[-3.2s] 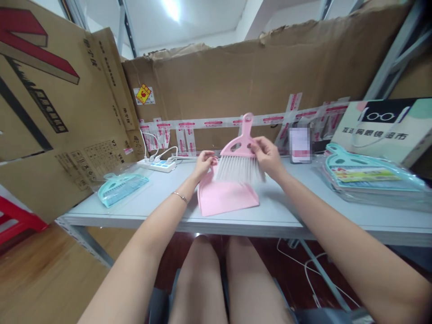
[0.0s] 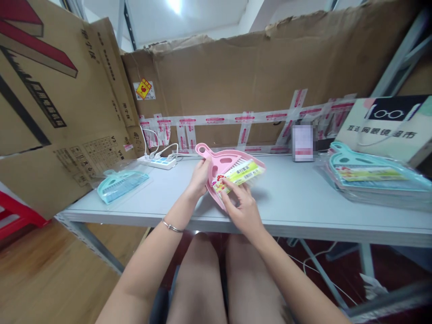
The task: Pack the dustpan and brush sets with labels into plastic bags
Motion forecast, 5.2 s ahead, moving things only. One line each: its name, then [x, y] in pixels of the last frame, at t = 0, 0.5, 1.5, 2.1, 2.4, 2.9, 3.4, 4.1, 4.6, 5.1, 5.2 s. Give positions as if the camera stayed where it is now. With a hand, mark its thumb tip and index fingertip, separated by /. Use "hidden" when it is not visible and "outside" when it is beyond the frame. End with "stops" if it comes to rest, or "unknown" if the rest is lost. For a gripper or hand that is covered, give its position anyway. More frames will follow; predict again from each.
pink dustpan: [231, 177] [227, 179] [225, 181] [231, 181] [234, 181] [229, 215] [235, 208] [236, 200] [231, 197] [231, 192] [227, 193]
pink brush with white bristles: [228, 169] [224, 173] [223, 174] [229, 176] [231, 175] [227, 205] [228, 202] [229, 195] [225, 193] stops
yellow-green paper label: [239, 176] [245, 175] [237, 179] [244, 177] [250, 178] [250, 207] [243, 213] [235, 209] [233, 207] [224, 200] [214, 195]
clear plastic bag: [121, 176] [121, 176] [121, 176] [124, 174] [123, 172] [192, 174] [215, 186] [221, 183] [221, 186] [226, 188] [224, 192]
left hand: [212, 155]/[215, 159] [210, 158]/[215, 162] [208, 161]/[217, 164] [133, 173]/[128, 170] [121, 174]/[122, 176] [181, 164]/[182, 167] [201, 181]/[206, 182] [213, 200]/[216, 192] [206, 191]/[209, 185] [213, 203]/[203, 189] [207, 200]/[198, 190]
right hand: [223, 195]/[219, 181] [232, 188]/[232, 177] [237, 184]/[260, 167] [241, 184]/[241, 179] [245, 185]/[244, 181] [248, 212]/[243, 208] [243, 216]/[242, 206] [232, 211]/[235, 200] [229, 208]/[235, 198] [229, 205]/[232, 194] [238, 210]/[236, 204]

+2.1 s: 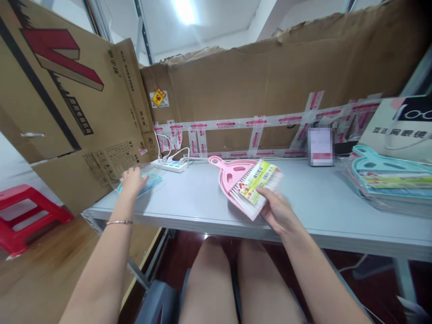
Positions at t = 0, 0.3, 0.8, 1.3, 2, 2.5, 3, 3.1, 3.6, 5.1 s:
pink dustpan: [243, 184] [245, 184] [241, 218] [247, 211] [249, 204] [244, 201] [243, 196] [239, 197] [243, 213] [241, 199]
pink brush with white bristles: [240, 179] [243, 179] [239, 209] [240, 205] [240, 198] [237, 196] [237, 192] [236, 193] [241, 209] [240, 196]
yellow-green paper label: [257, 181] [262, 182] [263, 211] [255, 217] [247, 213] [246, 210] [237, 203] [226, 198] [229, 206] [233, 196]
clear plastic bag: [140, 176] [140, 174] [205, 177] [227, 189] [234, 186] [234, 190] [239, 191] [238, 195] [243, 217] [243, 201]
left hand: [148, 175]/[144, 172] [138, 176]/[138, 178] [193, 167]/[194, 170] [212, 184]/[217, 185] [225, 202]/[228, 195] [218, 193]/[221, 188] [226, 206]/[215, 192] [219, 203]/[210, 193] [218, 211]/[205, 201] [225, 211]/[226, 217]
right hand: [253, 188]/[253, 183] [257, 189]/[256, 185] [261, 216]/[255, 212] [256, 220]/[255, 210] [244, 214]/[247, 204] [241, 211]/[247, 202] [242, 208]/[244, 197] [251, 213]/[248, 207] [269, 230]/[280, 217] [270, 208]/[272, 215]

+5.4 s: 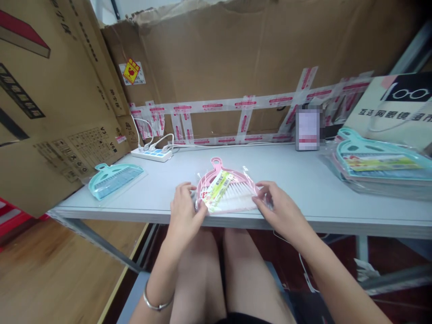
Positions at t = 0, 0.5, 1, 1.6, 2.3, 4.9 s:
pink dustpan: [227, 189] [226, 179] [213, 149] [235, 152] [211, 149] [183, 150]
pink brush with white bristles: [225, 186] [223, 177] [212, 145] [234, 149] [213, 144] [232, 146]
yellow-green paper label: [218, 189] [217, 176] [233, 157] [248, 139] [257, 136] [257, 136]
clear plastic bag: [227, 191] [228, 181] [213, 146] [117, 126] [120, 164] [120, 164]
teal dustpan: [377, 157] [377, 157] [377, 157] [377, 157] [377, 157] [322, 141]
teal brush with blue bristles: [372, 153] [372, 153] [372, 153] [372, 153] [372, 153] [320, 134]
yellow-green paper label: [380, 163] [380, 163] [380, 163] [380, 163] [380, 163] [328, 144]
clear plastic bag: [380, 163] [380, 163] [380, 163] [380, 163] [380, 163] [320, 139]
left hand: [202, 201]/[197, 191] [211, 169]/[207, 170] [207, 134]/[201, 141] [123, 135]/[106, 130] [204, 138]/[201, 133] [218, 134]/[217, 136]
right hand: [255, 197]/[253, 190] [256, 186]/[254, 191] [227, 157]/[233, 154] [247, 151]/[256, 147] [252, 140]/[256, 134] [320, 113]/[323, 112]

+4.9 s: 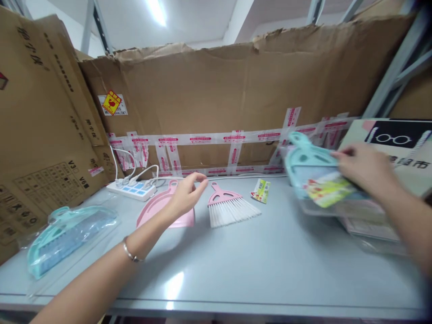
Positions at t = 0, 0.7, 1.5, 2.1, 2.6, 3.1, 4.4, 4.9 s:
pink dustpan: [165, 211] [165, 211] [165, 211] [165, 211] [165, 211] [165, 211] [165, 211] [163, 230]
pink brush with white bristles: [229, 207] [229, 207] [229, 207] [229, 207] [229, 207] [229, 207] [226, 227] [202, 221]
teal dustpan: [316, 176] [259, 146] [217, 184] [217, 200] [201, 206] [153, 184] [166, 218] [171, 230]
teal brush with blue bristles: [315, 171] [259, 148] [218, 182] [217, 197] [198, 203] [226, 179] [241, 227] [212, 207]
yellow-green paper label: [329, 189] [268, 177] [268, 187] stops
clear plastic bag: [320, 184] [261, 150] [224, 183] [98, 184] [94, 195] stops
left hand: [208, 181]/[207, 181] [250, 160]/[245, 155] [199, 181]/[206, 192] [99, 176]/[79, 175] [192, 200]/[194, 184] [146, 167]/[141, 165] [174, 190]/[183, 193] [146, 204]/[154, 204]
right hand: [316, 157]/[320, 158] [276, 143]/[297, 130] [231, 184]/[234, 180] [228, 194]/[229, 191] [221, 193]/[228, 178] [225, 172]/[231, 175] [206, 215]/[208, 216] [209, 257]/[216, 255]

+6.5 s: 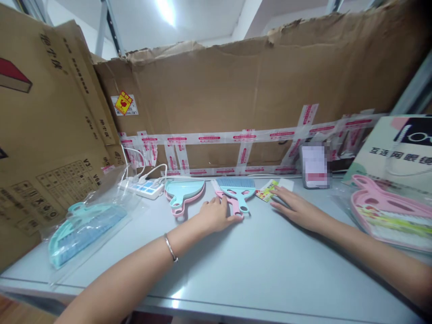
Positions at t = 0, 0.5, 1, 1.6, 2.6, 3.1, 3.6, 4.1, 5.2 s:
pink dustpan: [391, 212] [339, 207] [288, 201] [206, 191] [206, 216] [225, 195] [213, 185] [214, 190] [186, 185]
pink brush with white bristles: [387, 208] [335, 202] [284, 196] [205, 187] [206, 210] [224, 190] [217, 183] [217, 184] [237, 186]
yellow-green paper label: [397, 224] [345, 212] [297, 201] [202, 192] [224, 223] [240, 201] [256, 199] [266, 186] [266, 186]
clear plastic bag: [389, 219] [343, 212] [296, 205] [213, 187] [204, 199] [116, 183] [113, 189] stops
left hand: [244, 218]/[227, 199] [237, 210]/[231, 195] [239, 190]/[247, 196] [183, 184]/[189, 195] [181, 168]/[182, 169] [98, 166]/[85, 174] [196, 169]/[198, 164] [218, 190]/[213, 177] [194, 199]/[185, 181]

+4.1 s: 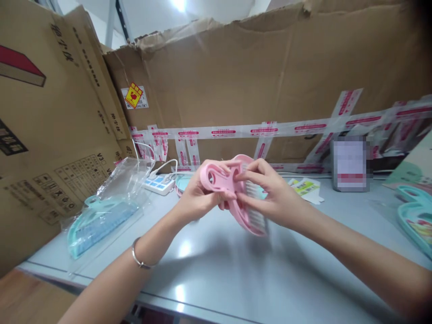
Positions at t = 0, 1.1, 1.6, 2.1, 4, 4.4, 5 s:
pink dustpan: [244, 198] [200, 184] [200, 184] [199, 193] stops
pink brush with white bristles: [242, 187] [257, 186] stops
teal dustpan: [417, 221] hidden hidden [237, 190] [237, 189] [227, 193] [184, 162]
teal brush with blue bristles: [420, 221] hidden hidden [235, 185] [238, 186] [230, 191] [278, 135]
yellow-green paper label: [422, 231] hidden hidden [236, 193] [263, 198] [291, 196] [291, 196]
clear plastic bag: [413, 227] hidden hidden [247, 210] [122, 186] stops
left hand: [241, 193]/[232, 177] [208, 199]/[197, 179] [202, 191]/[200, 190] [216, 171]/[219, 175] [216, 177]/[217, 165] [212, 182]/[212, 171] [179, 163]/[169, 161]

